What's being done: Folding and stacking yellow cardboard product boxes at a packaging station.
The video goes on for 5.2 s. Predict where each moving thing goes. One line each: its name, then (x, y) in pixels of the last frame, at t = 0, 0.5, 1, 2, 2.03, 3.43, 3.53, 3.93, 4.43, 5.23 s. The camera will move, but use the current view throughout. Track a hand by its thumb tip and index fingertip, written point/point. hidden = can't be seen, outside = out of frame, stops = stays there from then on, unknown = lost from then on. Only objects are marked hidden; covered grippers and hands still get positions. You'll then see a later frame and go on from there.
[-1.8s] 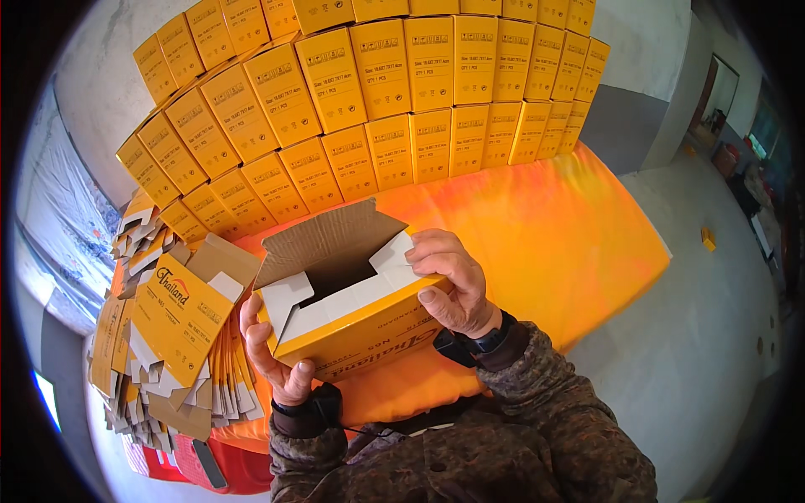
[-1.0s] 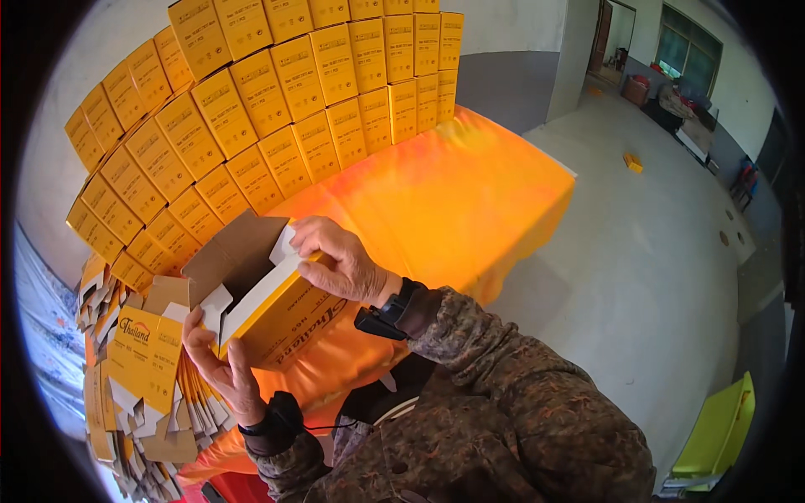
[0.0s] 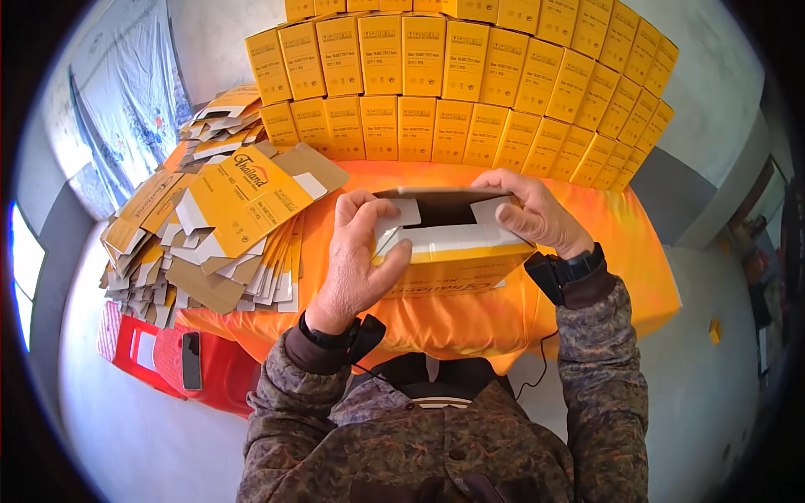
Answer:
left hand: (400, 242)/(397, 209) (404, 249)/(410, 223) (414, 252)/(408, 234) (411, 252)/(405, 217) (411, 251)/(405, 216) (421, 243)/(408, 207) (422, 246)/(408, 210) (420, 249)/(409, 210) (423, 251)/(407, 211) (396, 224)/(363, 174)
right hand: (494, 201)/(475, 196) (488, 213)/(467, 198) (462, 220)/(441, 192) (457, 203)/(448, 195) (458, 204)/(447, 194) (459, 202)/(435, 181) (455, 203)/(431, 179) (452, 204)/(427, 182) (441, 217)/(410, 210) (498, 201)/(479, 177)

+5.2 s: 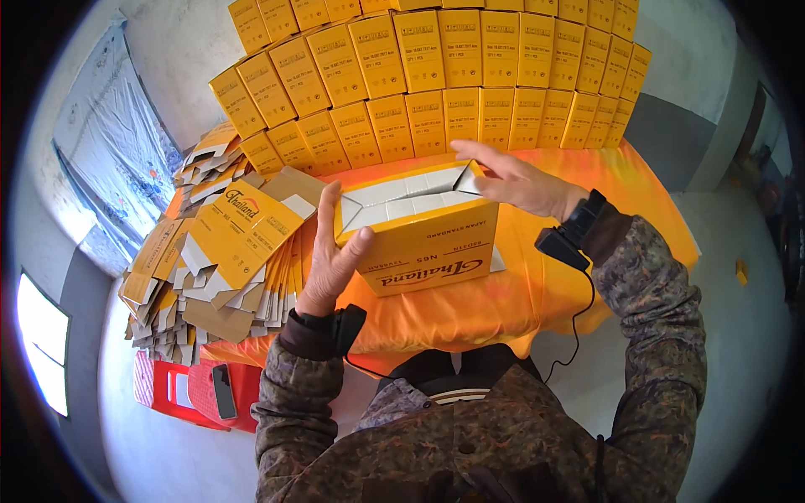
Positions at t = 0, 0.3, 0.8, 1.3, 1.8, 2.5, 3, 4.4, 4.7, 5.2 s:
yellow cardboard battery box: (418, 230) (422, 232) (430, 207) (429, 191) (447, 192) (455, 192) (455, 190) (449, 202) stops
left hand: (374, 230)/(339, 186) (371, 233)/(348, 186) (435, 309)/(388, 255) (401, 214)/(370, 174) (402, 216)/(358, 164) (402, 215)/(393, 173) (399, 209)/(388, 172) (377, 207)/(374, 175) (380, 209)/(365, 173) (384, 210)/(373, 175)
right hand: (474, 185)/(455, 164) (477, 234)/(461, 180) (555, 173)/(500, 173) (505, 214)/(490, 163) (509, 152)/(507, 118) (537, 121)/(505, 115) (508, 156)/(491, 126) (528, 174)/(513, 167) stops

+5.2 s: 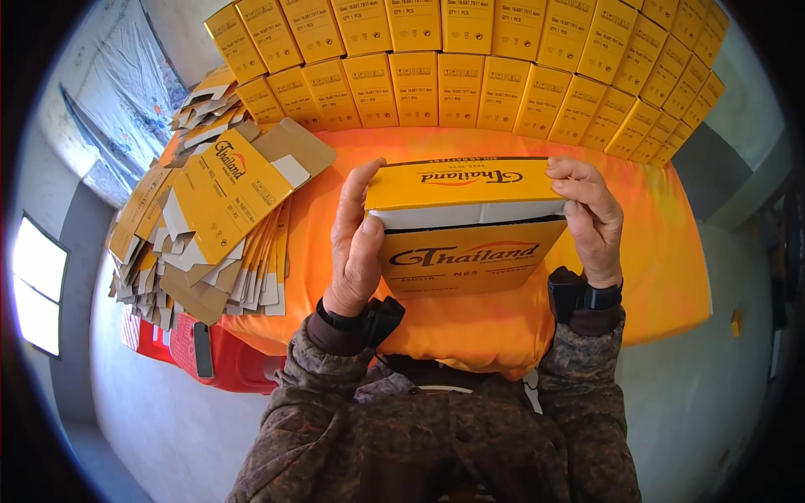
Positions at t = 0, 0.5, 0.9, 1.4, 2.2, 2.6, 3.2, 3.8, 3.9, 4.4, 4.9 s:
yellow cardboard battery box: (465, 224) (463, 226) (467, 227) (465, 238) (463, 249) (460, 243) (433, 157) (451, 179) (455, 179) (446, 194) (455, 166)
left hand: (377, 221)/(372, 164) (371, 222)/(382, 206) (380, 221)/(383, 209) (357, 218)/(365, 209) (395, 231)/(397, 198) (411, 250)/(400, 205) (343, 177)/(386, 161) (366, 186)/(407, 177) (369, 187)/(410, 179) (392, 191)/(431, 185) (378, 193)/(423, 181)
right hand: (567, 202)/(556, 193) (566, 215)/(554, 207) (561, 231)/(551, 223) (555, 241)/(555, 240) (551, 250)/(550, 241) (521, 252)/(510, 229) (565, 200)/(543, 201) (525, 225)/(540, 169) (516, 232)/(540, 166) (473, 240)/(518, 177) (479, 267)/(499, 224)

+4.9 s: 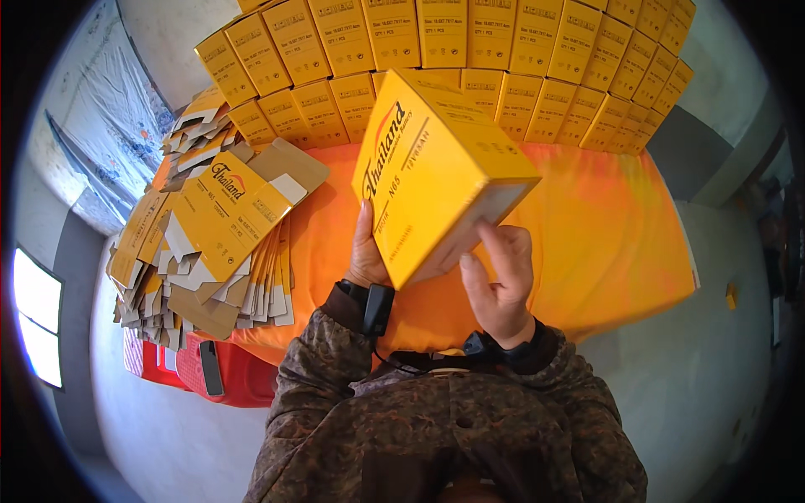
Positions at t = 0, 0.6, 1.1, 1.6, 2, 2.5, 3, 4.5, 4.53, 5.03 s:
yellow cardboard battery box: (438, 174) (448, 210) (470, 246) (483, 225) (441, 226) outside outside (210, 28) (210, 28) hidden
left hand: (371, 204)/(411, 190) (395, 273)/(393, 219) (402, 287)/(404, 221) (421, 278)/(423, 210) (372, 238)/(399, 194) (367, 207)/(378, 213) (383, 213)/(386, 218) (398, 206)/(392, 223) (397, 207)/(391, 226) (376, 210)/(370, 234)
right hand: (466, 259)/(480, 220) (547, 287)/(568, 229) (518, 305)/(545, 238) (522, 296)/(539, 239) (508, 307)/(539, 224) outside outside (234, 287)/(224, 275) (221, 330)/(210, 319) (399, 497)/outside

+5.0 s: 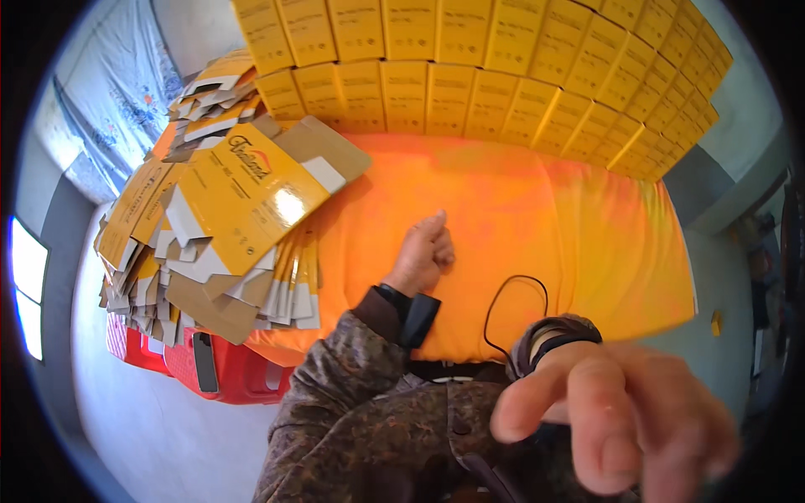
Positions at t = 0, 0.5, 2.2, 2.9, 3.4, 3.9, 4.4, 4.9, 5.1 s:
orange tablecloth: (478, 245) (478, 245) (478, 245) (510, 242) (519, 258) (521, 260) (541, 259) (512, 252) (494, 254)
left hand: (440, 208)/(429, 233) (444, 202)/(436, 224) (326, 341)/(324, 347) (331, 301)/(318, 302) (324, 300)/(319, 302) (337, 305)/(335, 310) (333, 305)/(331, 310) (344, 311)/(347, 313) (355, 308)/(356, 310)

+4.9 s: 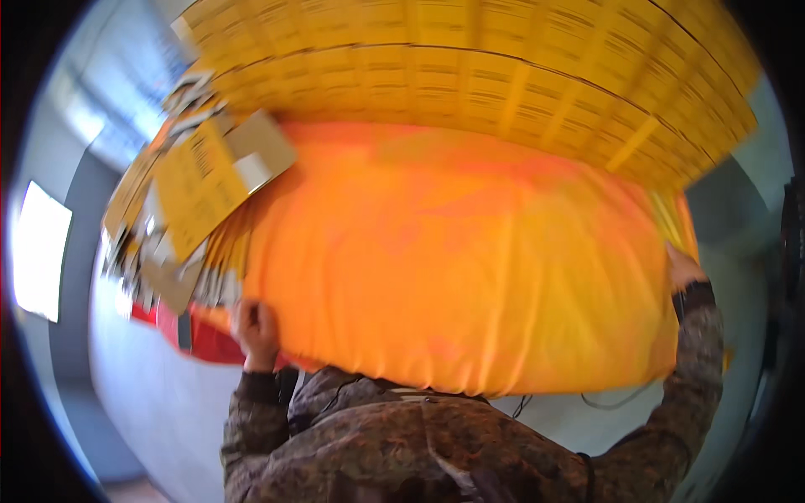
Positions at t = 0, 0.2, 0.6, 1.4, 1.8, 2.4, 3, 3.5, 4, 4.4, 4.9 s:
yellow cardboard battery box: (204, 186) (204, 186) (204, 186) (196, 186) (248, 264) (289, 411) (329, 441) (349, 377) (309, 412) (296, 462) (270, 477)
orange tablecloth: (447, 258) (421, 261) (377, 410) stops
left hand: (259, 303)/(261, 305) (265, 302)/(264, 304) (189, 283)/(190, 279) (174, 343)/(172, 338) (169, 346)/(163, 312) (181, 395)/(171, 331) (221, 422)/(194, 302) (220, 398)/(229, 269) (272, 415)/(217, 283) (267, 419)/(214, 292) (263, 433)/(205, 315)
right hand: (673, 266)/(667, 243) (679, 261)/(673, 250) (628, 288)/(631, 307) (262, 158)/(260, 166) (401, 250)/(394, 260) (548, 366)/(538, 321) (503, 399)/(517, 329) (461, 372)/(470, 326) (502, 421)/(537, 336) outside/(574, 429) (476, 495)/(566, 398)

